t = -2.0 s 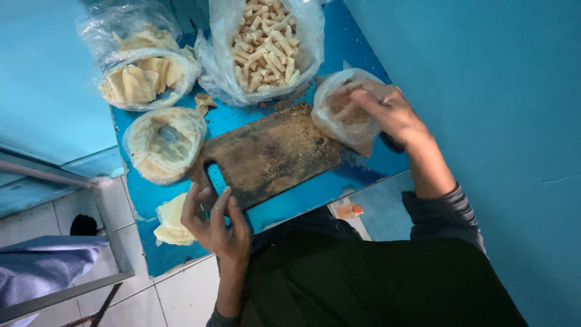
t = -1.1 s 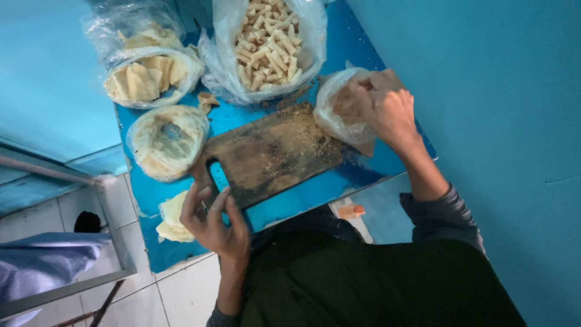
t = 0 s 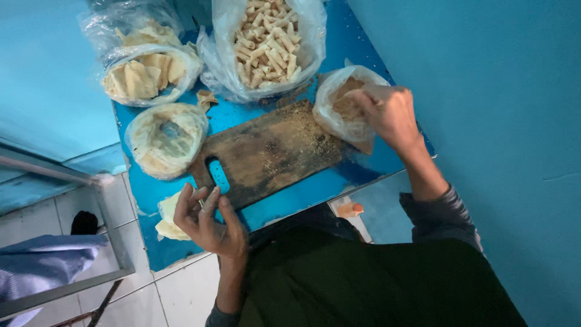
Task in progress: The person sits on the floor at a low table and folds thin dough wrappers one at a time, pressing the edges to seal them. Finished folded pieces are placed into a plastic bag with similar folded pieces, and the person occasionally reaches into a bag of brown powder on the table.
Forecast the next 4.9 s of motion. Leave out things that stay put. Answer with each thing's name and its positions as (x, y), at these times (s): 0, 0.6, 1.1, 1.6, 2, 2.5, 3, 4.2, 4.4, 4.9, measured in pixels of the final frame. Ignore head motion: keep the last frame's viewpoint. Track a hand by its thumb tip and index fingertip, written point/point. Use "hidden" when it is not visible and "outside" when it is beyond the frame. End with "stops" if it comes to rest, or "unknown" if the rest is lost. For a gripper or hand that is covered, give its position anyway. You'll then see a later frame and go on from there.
stack of dough wrappers: (175, 217) (175, 217) (175, 217) (175, 217) (175, 217) (175, 217) (175, 217) (175, 217) (175, 217) (189, 212)
left hand: (221, 196)/(217, 190) (220, 194)/(217, 185) (218, 188)/(215, 181) (220, 187)/(216, 180) (221, 188)/(217, 180) (234, 182)/(213, 162) (409, 141)/(427, 95) (276, 125)/(266, 92) (217, 169)/(200, 150) (189, 213)/(166, 207)
right hand: (356, 94)/(355, 99) (316, 131)/(311, 120) (350, 96)/(346, 85) (352, 97)/(356, 80) (354, 110)/(339, 81) (427, 69)/(343, 64) (431, 116)/(428, 49) (351, 87)/(353, 68) (346, 101)/(345, 74) (389, 136)/(392, 114)

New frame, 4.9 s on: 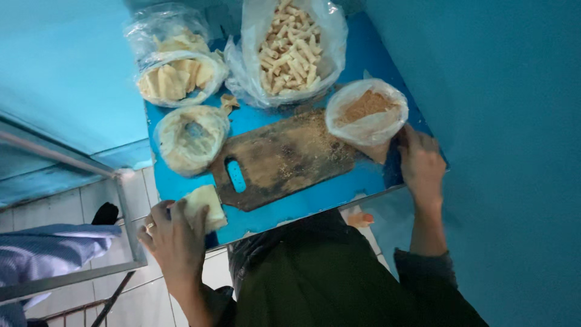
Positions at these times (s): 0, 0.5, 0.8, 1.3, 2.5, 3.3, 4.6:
knife with wooden handle: hidden (424, 126) (313, 190) (314, 160) (412, 130) (403, 140) (403, 140)
stack of dough wrappers: (204, 209) (207, 208) (207, 208) (207, 207) (203, 210) (257, 185) (207, 201)
left hand: (204, 210)/(182, 203) (205, 209)/(188, 204) (206, 208)/(189, 203) (208, 206)/(192, 202) (196, 211)/(181, 204) (245, 191)/(235, 175) (197, 212)/(195, 188)
right hand: (403, 148)/(407, 126) (421, 157)/(434, 141) (339, 206)/(333, 185) (332, 181)/(329, 162) (413, 141)/(420, 124) (415, 135)/(428, 118) (314, 146)/(313, 136)

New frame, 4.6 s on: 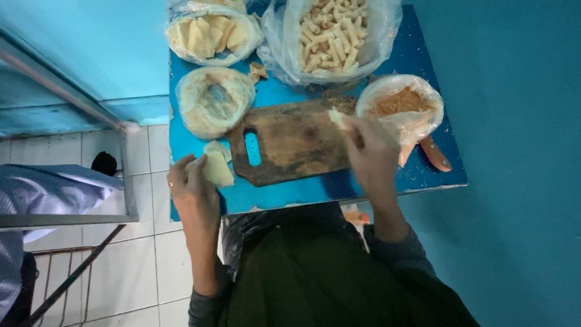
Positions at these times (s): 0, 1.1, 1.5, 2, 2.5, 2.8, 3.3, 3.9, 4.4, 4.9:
stack of dough wrappers: (216, 170) (203, 166) (210, 169) stops
thin stack of dough wrappers: hidden hidden (277, 164) (282, 170) (245, 180) (256, 178) (279, 177) (232, 162) (230, 167) (230, 167)
single thin dough wrapper: hidden hidden hidden (295, 158) (306, 113) (293, 129) stops
small dough wrapper piece: (338, 118) (335, 112) hidden hidden hidden hidden (302, 160) (291, 140) (296, 143) (300, 145)
left hand: (202, 179)/(204, 155) (241, 180)/(229, 159) (245, 163)/(269, 153) (278, 175)/(275, 152) (233, 190)/(229, 164) (242, 183)/(243, 162) (275, 181)/(270, 157) (244, 170)/(234, 152) (297, 163)/(289, 150) (312, 166)/(294, 147)
right hand: (333, 136)/(335, 125) (339, 125)/(339, 110) (292, 183)/(287, 166) (308, 153)/(307, 148) (309, 136)/(306, 131) (297, 152)/(297, 131) (316, 150)/(309, 148) (302, 156)/(292, 140) (314, 158)/(310, 116) (245, 106)/(237, 101)

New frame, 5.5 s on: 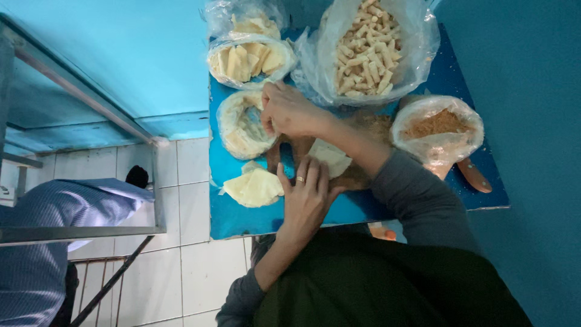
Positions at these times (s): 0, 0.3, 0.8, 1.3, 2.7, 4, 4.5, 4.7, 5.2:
plastic bag of brown powder: (437, 132) (437, 132) (437, 132) (437, 132) (437, 132) (437, 132) (437, 132) (423, 131) (418, 132)
left hand: (342, 188)/(322, 163) (344, 189)/(319, 163) (342, 189)/(321, 162) (340, 194)/(318, 165) (345, 192)/(326, 167) (340, 195)/(321, 165) (332, 197)/(314, 167) (322, 194)/(308, 170) (298, 199)/(290, 182)
right hand: (272, 128)/(275, 133) (271, 120)/(263, 126) (270, 131)/(269, 135) (332, 155)/(316, 144) (263, 120)/(251, 106) (337, 161)/(316, 149) (380, 147)/(373, 129) (442, 123)/(452, 109) (414, 175)/(411, 156)

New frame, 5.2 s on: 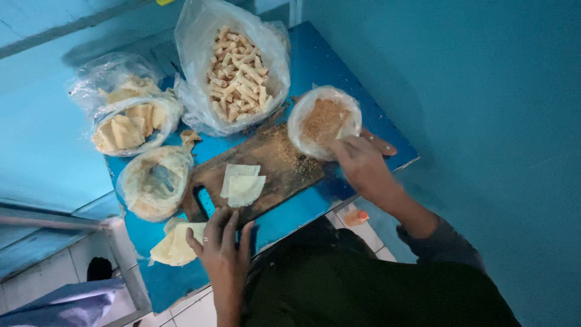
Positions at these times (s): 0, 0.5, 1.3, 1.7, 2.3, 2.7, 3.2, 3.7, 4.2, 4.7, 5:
left hand: (250, 225)/(236, 212) (240, 220)/(232, 214) (235, 206)/(228, 205) (242, 197)/(235, 197) (247, 195)/(243, 196) (251, 201)/(250, 188) (250, 199)/(248, 195) (248, 197)/(244, 191) (247, 186)/(237, 183) (243, 188)/(240, 184) (244, 182)/(238, 177)
right hand: (344, 159)/(333, 143) (344, 135)/(346, 115) (331, 121)/(339, 99) (256, 185)/(253, 172) (274, 171)/(269, 154) (271, 181)/(268, 162) (263, 187)/(258, 172) (263, 190)/(250, 174) (251, 174)/(243, 164) (253, 175)/(253, 167) (253, 180)/(249, 171)

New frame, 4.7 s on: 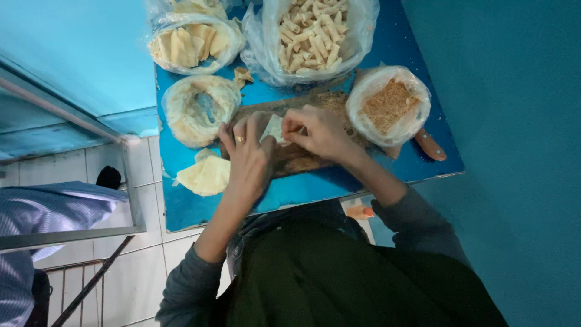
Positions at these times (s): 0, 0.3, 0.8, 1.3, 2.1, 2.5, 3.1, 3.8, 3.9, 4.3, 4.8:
left hand: (271, 147)/(270, 143) (274, 142)/(269, 135) (267, 148)/(272, 137) (267, 151)/(263, 146) (268, 163)/(276, 144) (264, 168)/(273, 148) (259, 160)/(262, 149) (271, 155)/(268, 146) (271, 154)/(268, 149) (272, 143)/(271, 139) (270, 145)/(269, 139)

